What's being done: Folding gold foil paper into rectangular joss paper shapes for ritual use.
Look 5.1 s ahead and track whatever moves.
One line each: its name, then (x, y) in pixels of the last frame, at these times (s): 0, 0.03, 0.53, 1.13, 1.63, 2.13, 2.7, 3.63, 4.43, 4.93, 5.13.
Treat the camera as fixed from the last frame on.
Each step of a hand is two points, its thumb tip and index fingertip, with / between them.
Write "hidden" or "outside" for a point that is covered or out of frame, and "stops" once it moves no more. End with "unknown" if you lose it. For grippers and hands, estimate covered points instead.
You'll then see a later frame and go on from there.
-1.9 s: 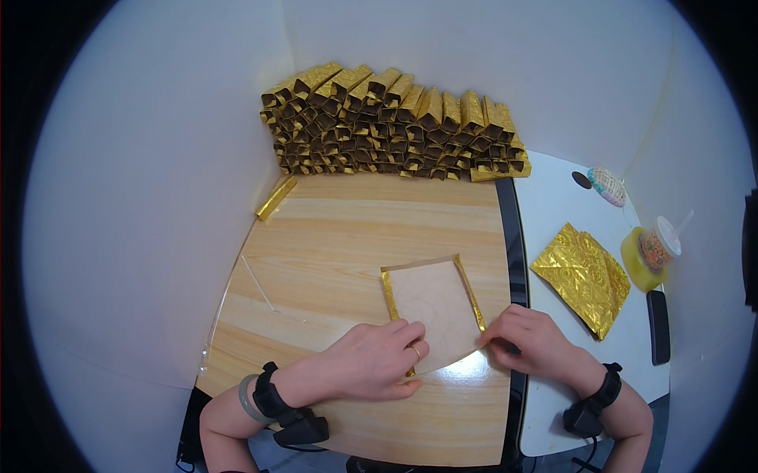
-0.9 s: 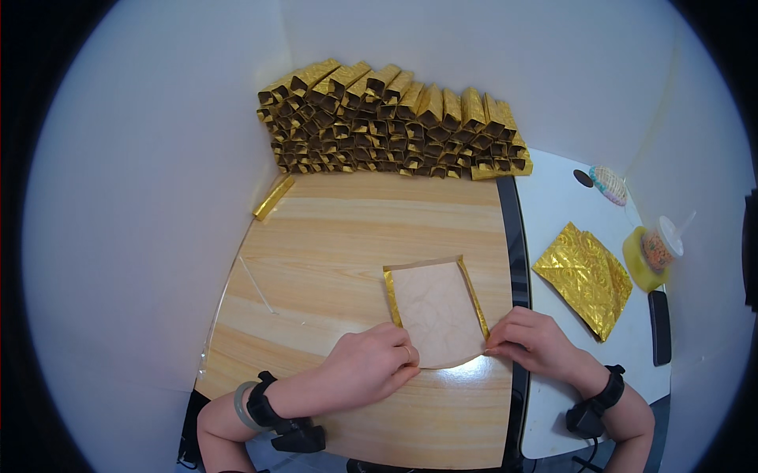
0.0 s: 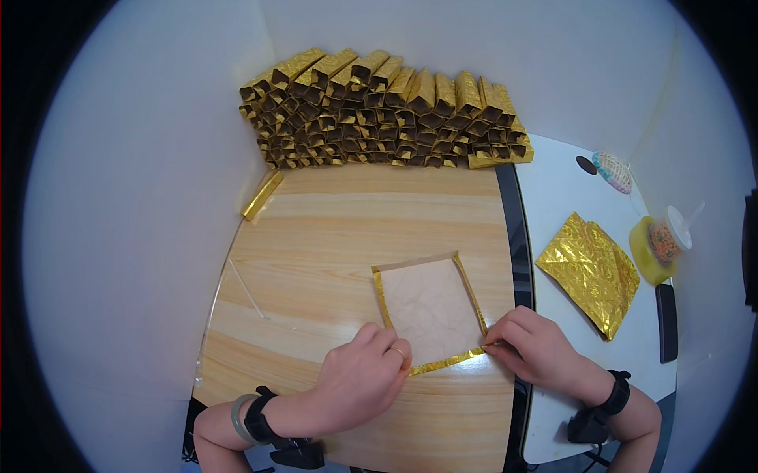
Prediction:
left hand: (403, 371)/(404, 364) (403, 371)/(406, 363) (408, 384)/(439, 365) (394, 391)/(412, 363) (376, 396)/(388, 371) (421, 403)/(450, 381) (357, 311)/(372, 272) (395, 340)/(399, 277) (399, 359)/(396, 285) (399, 355)/(386, 290) (395, 360)/(381, 328)
right hand: (491, 351)/(494, 343) (491, 352)/(494, 343) (503, 372)/(479, 346) (508, 372)/(484, 343) (509, 380)/(491, 347) (473, 365)/(495, 309) (469, 361)/(486, 284) (465, 365)/(484, 284) (478, 362)/(487, 277) (485, 364)/(495, 313) (483, 369)/(490, 349)

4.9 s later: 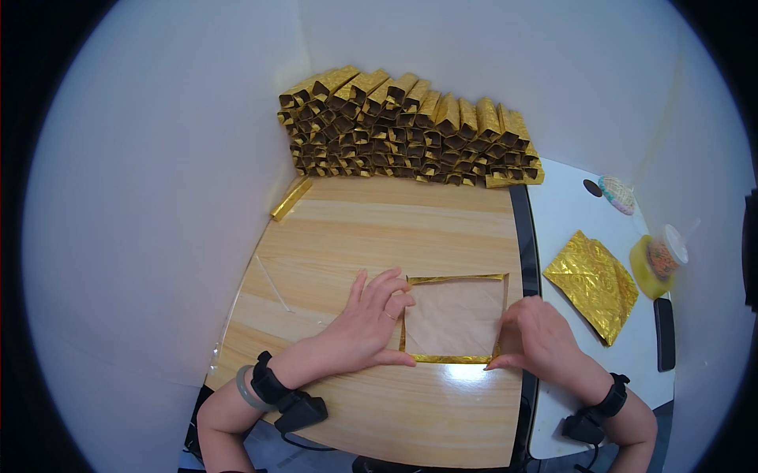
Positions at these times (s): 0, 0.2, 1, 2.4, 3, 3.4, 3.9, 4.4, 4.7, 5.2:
gold foil paper sheet: (454, 318) (454, 318) (456, 318) (455, 342) (457, 334) (457, 334) (455, 334) (453, 342) (451, 342) (461, 333)
left hand: (414, 356)/(407, 296) (411, 361)/(400, 330) (399, 356)/(402, 347) (409, 378)/(412, 370) (410, 325)/(415, 318) (410, 324)/(417, 313) (409, 324)/(407, 312) (407, 326)/(406, 322) (405, 323)/(403, 322) (411, 325)/(413, 312)
right hand: (494, 368)/(505, 320) (492, 373)/(500, 353) (494, 367)/(496, 356) (500, 366)/(505, 360) (499, 317)/(500, 305) (498, 314)/(501, 312) (498, 317)/(504, 309) (501, 319)/(507, 317) (501, 325)/(501, 317) (517, 319)/(508, 310)

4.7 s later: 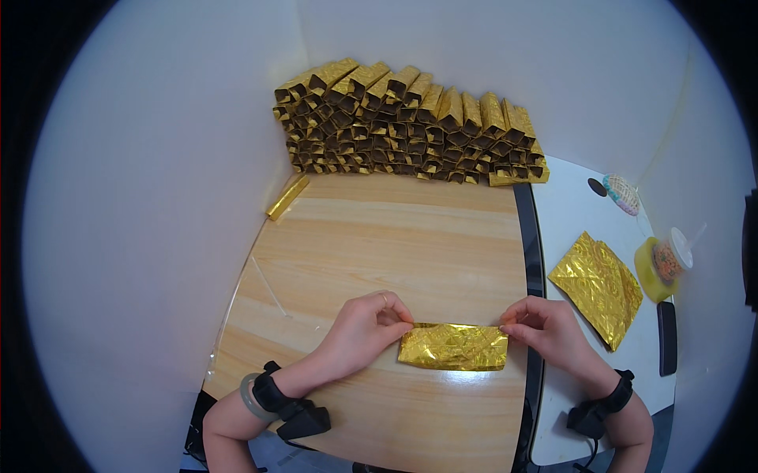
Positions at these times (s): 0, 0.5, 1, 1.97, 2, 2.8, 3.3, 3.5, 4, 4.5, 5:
gold foil paper sheet: (454, 346) (464, 339) (461, 326) (455, 341) (455, 340) (455, 331) (451, 331) (452, 331) (451, 331) (453, 329) (451, 323)
left hand: (406, 327)/(404, 326) (412, 330)/(415, 316) (402, 336)/(424, 327) (415, 379)/(450, 364) (416, 378)/(450, 363) (430, 365)/(460, 347) (426, 362)/(450, 356) (423, 364)/(450, 353) (405, 371)/(447, 356) (407, 377)/(443, 360) (389, 346)/(423, 340)
right hand: (505, 330)/(505, 321) (521, 324)/(513, 315) (533, 334)/(513, 318) (511, 357)/(492, 340) (510, 356)/(491, 339) (498, 341)/(489, 330) (509, 349)/(497, 332) (507, 350)/(496, 333) (505, 346)/(491, 329) (504, 348)/(483, 331) (502, 350)/(478, 335)

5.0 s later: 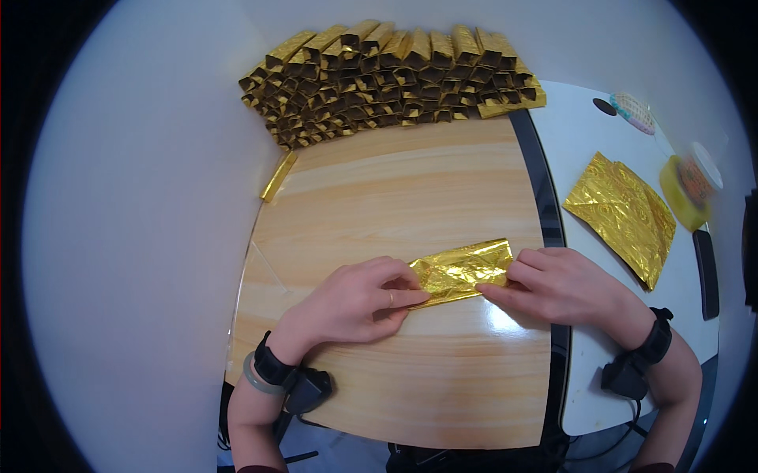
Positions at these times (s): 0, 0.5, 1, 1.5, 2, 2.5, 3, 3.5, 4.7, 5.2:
left hand: (394, 308)/(429, 297) (396, 310)/(427, 305) (398, 308)/(413, 303) (394, 306)/(408, 302) (395, 304)/(418, 291) (399, 303)/(419, 294) (400, 303)/(402, 301) (407, 308)/(421, 300) (443, 315)/(464, 292) (464, 357)/(483, 293)
right hand: (520, 299)/(490, 284) (515, 301)/(484, 289) (528, 293)/(504, 277) (541, 283)/(519, 266) (537, 290)/(517, 274) (536, 288)/(511, 275) (536, 293)/(513, 275) (537, 289)/(515, 270) (527, 298)/(518, 284) (517, 259)/(505, 237)

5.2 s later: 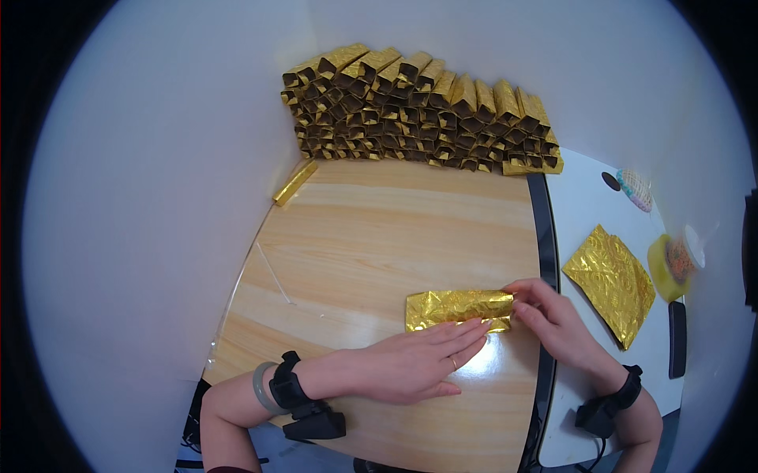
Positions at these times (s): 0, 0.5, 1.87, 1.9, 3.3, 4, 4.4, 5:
right hand: (517, 309)/(508, 287) (530, 305)/(516, 265) (474, 371)/(502, 288) (468, 374)/(495, 290) unknown

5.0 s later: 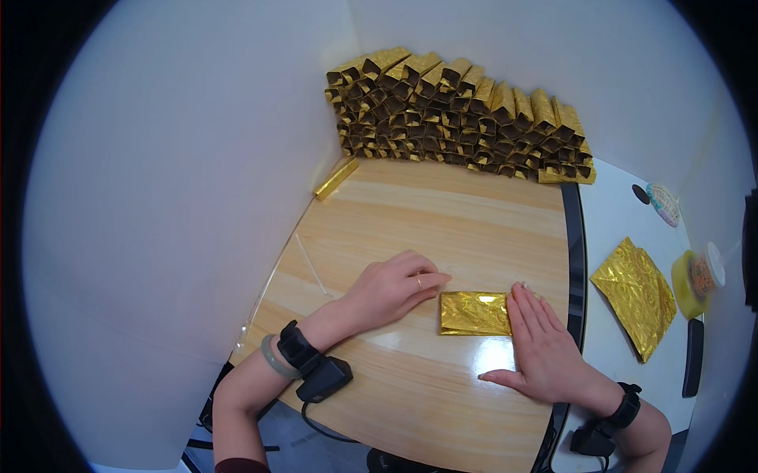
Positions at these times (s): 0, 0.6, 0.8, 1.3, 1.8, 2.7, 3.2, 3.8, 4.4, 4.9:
left hand: (433, 294)/(442, 285) (427, 309)/(442, 298) (423, 308)/(442, 294) (429, 331)/(444, 322) (436, 339)/(446, 327) (435, 341)/(450, 332) (456, 344)/(449, 335) (468, 349)/(468, 335) (455, 352)/(493, 317) (458, 351)/(478, 289)

